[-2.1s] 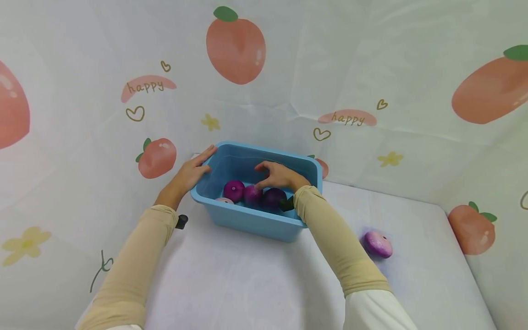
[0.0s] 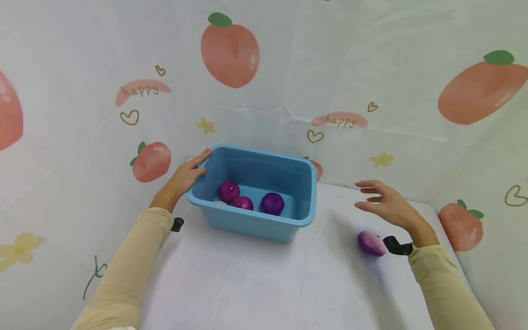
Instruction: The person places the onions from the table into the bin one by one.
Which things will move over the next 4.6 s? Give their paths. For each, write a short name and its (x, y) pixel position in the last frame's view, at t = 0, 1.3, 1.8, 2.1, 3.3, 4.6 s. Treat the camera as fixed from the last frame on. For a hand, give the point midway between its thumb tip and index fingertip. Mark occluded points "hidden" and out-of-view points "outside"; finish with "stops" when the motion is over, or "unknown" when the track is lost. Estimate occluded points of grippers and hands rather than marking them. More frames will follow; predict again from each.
pale pink and purple onion: (372, 243) (370, 242) (368, 241) (362, 228) (325, 171) (256, 160)
right hand: (355, 196) (363, 237) (360, 236) (355, 222) (318, 165) (245, 157)

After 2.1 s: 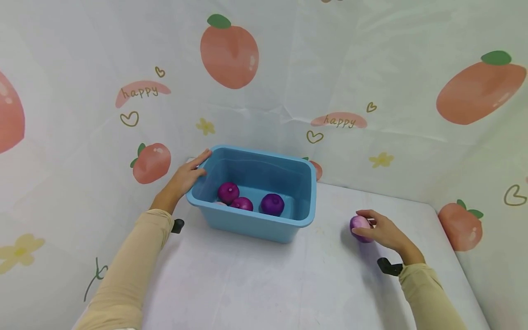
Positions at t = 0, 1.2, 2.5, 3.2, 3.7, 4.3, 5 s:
pale pink and purple onion: (361, 228) (325, 172) (256, 161) (251, 170) (254, 179) (254, 190) (254, 190)
right hand: (355, 222) (318, 166) (245, 158) (242, 168) (244, 177) (244, 173) (247, 171)

